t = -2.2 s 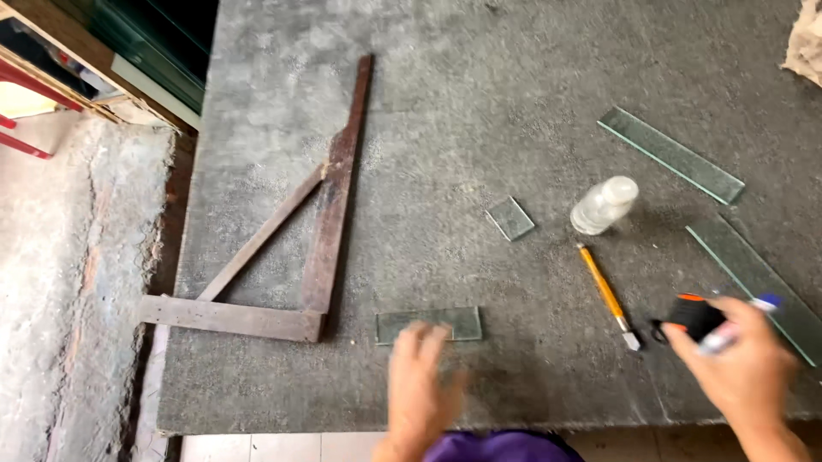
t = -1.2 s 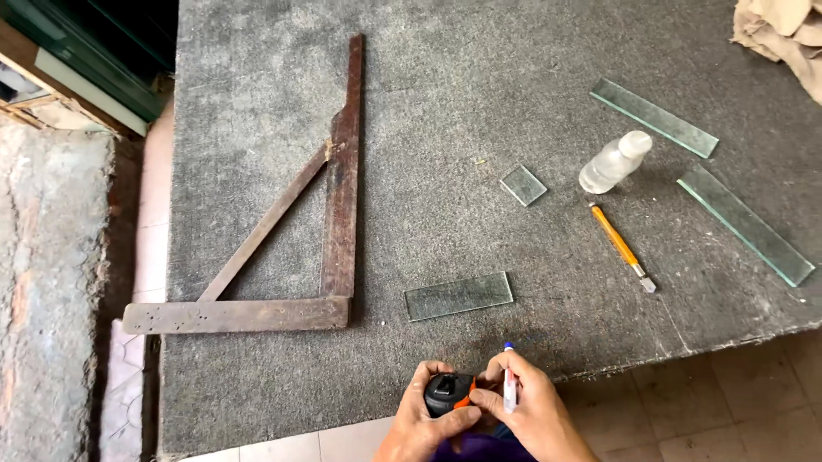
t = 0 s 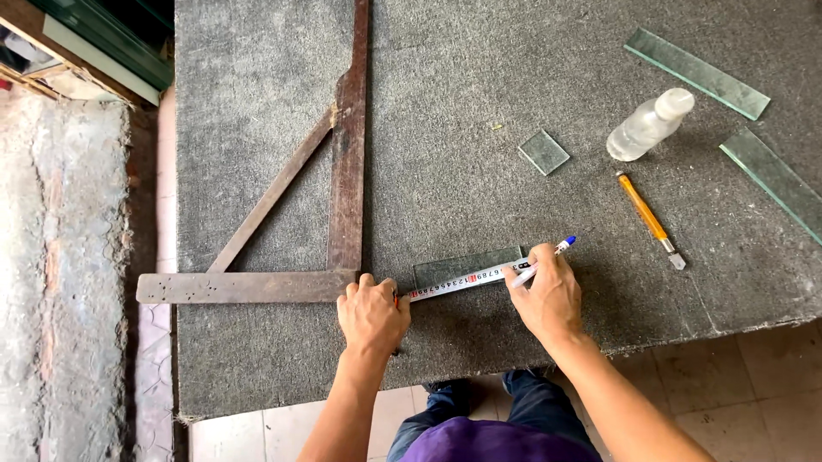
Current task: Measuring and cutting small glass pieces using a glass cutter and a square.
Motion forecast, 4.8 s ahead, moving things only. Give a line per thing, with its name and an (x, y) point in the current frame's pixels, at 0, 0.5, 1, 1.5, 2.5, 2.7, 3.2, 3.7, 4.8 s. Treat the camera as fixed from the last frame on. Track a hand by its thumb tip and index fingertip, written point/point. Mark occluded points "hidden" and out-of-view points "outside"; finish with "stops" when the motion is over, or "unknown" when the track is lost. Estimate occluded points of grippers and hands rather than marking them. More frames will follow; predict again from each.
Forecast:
black and orange tape measure: (393, 302) (395, 291) (401, 288) (404, 283) stops
white marker with blue cap: (539, 263) (542, 264) (535, 262) (544, 308) (508, 292) (504, 292) stops
left hand: (404, 300)/(392, 292) (401, 292)/(398, 288) (410, 291)/(405, 290) (411, 286)/(406, 289) (410, 281)/(400, 294) (411, 281)/(401, 295) (413, 285)/(405, 291) (405, 288)/(406, 291) (400, 287)/(407, 290)
right hand: (507, 272)/(529, 265) (503, 276)/(528, 263) (496, 273)/(520, 260) (519, 307)/(516, 299) (484, 290)/(485, 286) stops

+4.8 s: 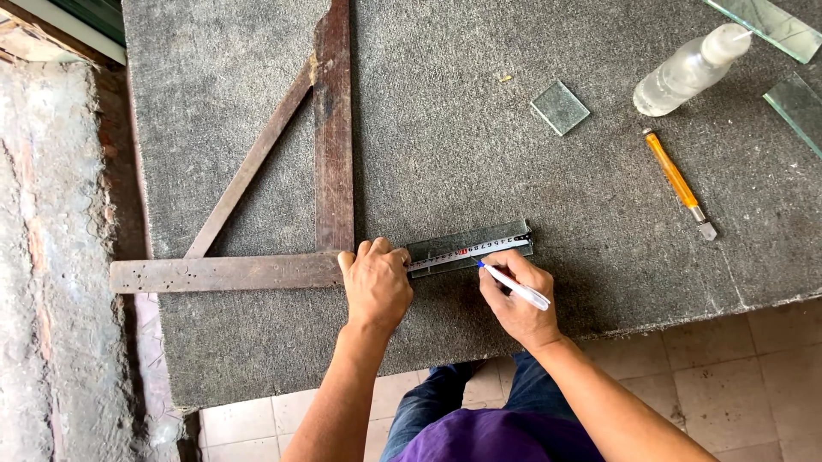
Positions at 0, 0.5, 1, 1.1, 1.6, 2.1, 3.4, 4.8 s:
black and orange tape measure: (405, 267) (403, 268) (647, 292) (699, 287) (766, 164) (775, 195) stops
white marker with blue cap: (514, 285) (581, 304) (686, 308) (738, 295) (765, 158) (718, 158) stops
wooden set square: (333, 139) (333, 139) (333, 139) (333, 139) (333, 139) (374, 137) (434, 128) (425, 122)
orange-handled glass cutter: (678, 182) (678, 182) (678, 182) (678, 182) (678, 182) (663, 163) (542, 254) (500, 253)
left hand: (398, 268)/(405, 270) (398, 270)/(406, 267) (629, 270)/(614, 290) (631, 261)/(612, 251) (300, 330)/(283, 263) (319, 309)/(328, 269) (439, 304)/(427, 231) (441, 291)/(425, 254)
right hand: (488, 269)/(487, 269) (536, 283)/(532, 278) (618, 311)/(643, 262) (666, 292)/(704, 255) (722, 177)/(775, 139) (669, 186)/(691, 190) (510, 260)/(508, 271) (473, 272)/(479, 275)

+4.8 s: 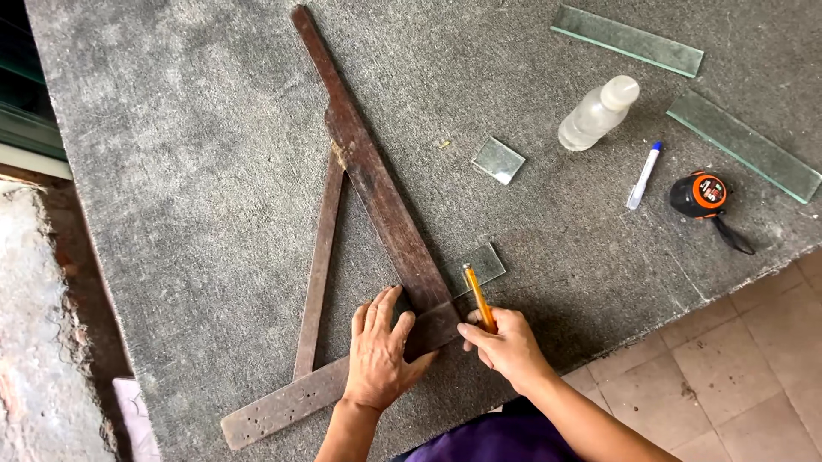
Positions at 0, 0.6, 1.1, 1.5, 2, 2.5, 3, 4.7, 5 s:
wooden set square: (383, 199) (379, 198) (376, 197) (372, 198) (368, 201) (362, 199) (353, 199) (264, 231) (264, 231)
orange-handled glass cutter: (480, 302) (481, 300) (478, 294) (476, 296) (534, 294) (515, 304) (473, 302) hidden hidden
left hand: (435, 353)/(412, 322) (435, 348)/(411, 322) (432, 345)/(410, 321) (432, 344)/(408, 319) (438, 345)/(411, 316) (439, 348)/(413, 315) (435, 348)/(419, 293) unknown
right hand: (460, 326)/(466, 327) (460, 327)/(467, 326) (458, 321)/(465, 323) (457, 323)/(465, 324) (514, 296)/(498, 307) (482, 303)/(475, 292) (444, 291)/(444, 292) unknown

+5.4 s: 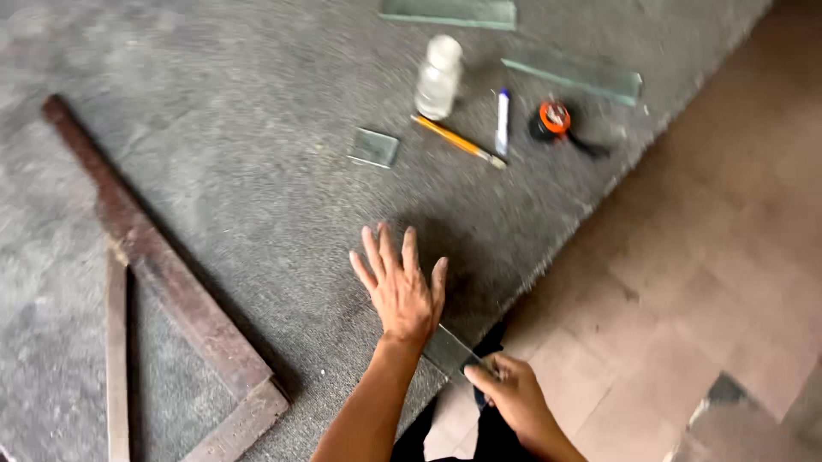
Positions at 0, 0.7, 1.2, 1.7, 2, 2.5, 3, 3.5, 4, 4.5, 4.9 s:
wooden set square: (173, 289) (173, 289) (173, 289) (173, 289) (173, 289) (237, 286) (350, 267) (342, 253) (331, 253) (330, 247) (328, 254)
orange-handled glass cutter: (459, 141) (459, 141) (459, 141) (459, 141) (459, 141) (470, 156) (486, 330) (472, 326) (468, 324) (468, 322) (478, 304)
short rectangular glass strip: (450, 353) (481, 356) (446, 336) (446, 310) (432, 318) (433, 305) stops
left hand: (438, 266)/(406, 236) (481, 269)/(456, 231) (410, 341)/(405, 343) (428, 353)/(395, 320) (423, 353)/(367, 328) (288, 451)/(245, 432) (419, 435)/(380, 404) (411, 421)/(374, 396) (444, 389)/(397, 344) (443, 371)/(407, 350) (443, 371)/(407, 352)
right hand: (467, 373)/(482, 386) (533, 332)/(511, 347) (470, 340)/(478, 336) (484, 310)/(468, 276) (468, 283)/(454, 254) (494, 171)/(492, 160) (471, 349)/(479, 360) (458, 351)/(476, 373) (452, 346)/(471, 366) (453, 346)/(470, 365) (469, 325)/(470, 339)

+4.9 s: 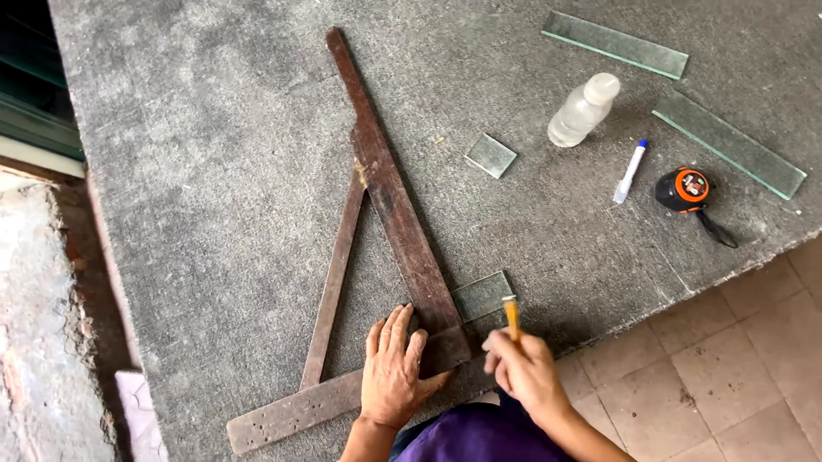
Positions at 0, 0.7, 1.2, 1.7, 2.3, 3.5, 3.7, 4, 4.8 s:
wooden set square: (401, 225) (397, 224) (397, 223) (397, 227) (303, 227) stops
orange-handled glass cutter: (512, 323) (523, 334) (487, 334) (500, 364) (583, 181) stops
short rectangular glass strip: (464, 303) (464, 303) (464, 303) (464, 303) (464, 303) (500, 377) (501, 367) (499, 384) (531, 338)
left hand: (451, 370)/(424, 338) (449, 373)/(423, 340) (447, 371)/(423, 340) (447, 374)/(424, 343) (355, 365)/(317, 324) (516, 297)/(502, 254) (515, 298)/(504, 255) (521, 321)/(509, 269) (499, 328)/(493, 293)
right hand: (492, 338)/(487, 351) (486, 323)/(490, 327) (461, 318)/(475, 331) (477, 347)/(495, 357) (499, 273)/(493, 240) (575, 394)/(538, 392) (571, 392)/(534, 390) (555, 368)/(530, 376) (562, 353)/(557, 372)

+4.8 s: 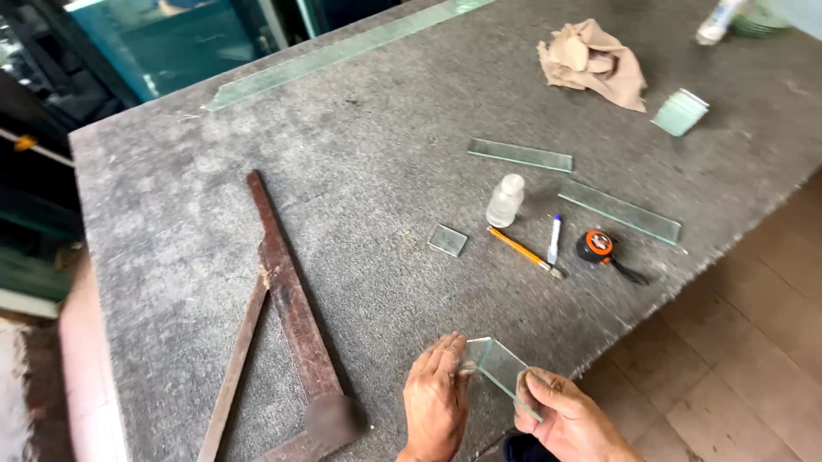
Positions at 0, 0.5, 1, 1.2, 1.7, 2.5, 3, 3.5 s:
short rectangular glass strip: (501, 370) (531, 321) (487, 314) (484, 325) (468, 305) (454, 334) (445, 307) (476, 260)
clear plastic bottle: (505, 201) (505, 201) (505, 201) (505, 201) (498, 196) (492, 277) (540, 172) (536, 161)
left hand: (473, 362)/(464, 337) (526, 327)/(491, 307) (488, 307)/(472, 316) (467, 325)/(470, 331) (475, 316)/(463, 312) (462, 347)/(455, 349) (458, 316)/(446, 315) (492, 279)/(472, 263)
right hand: (527, 377)/(527, 395) (531, 334)/(531, 333) (498, 317)/(488, 315) (504, 297)/(497, 303) (491, 217)/(497, 190) (502, 303)/(479, 266) (525, 188)/(539, 170) (501, 265)/(497, 260)

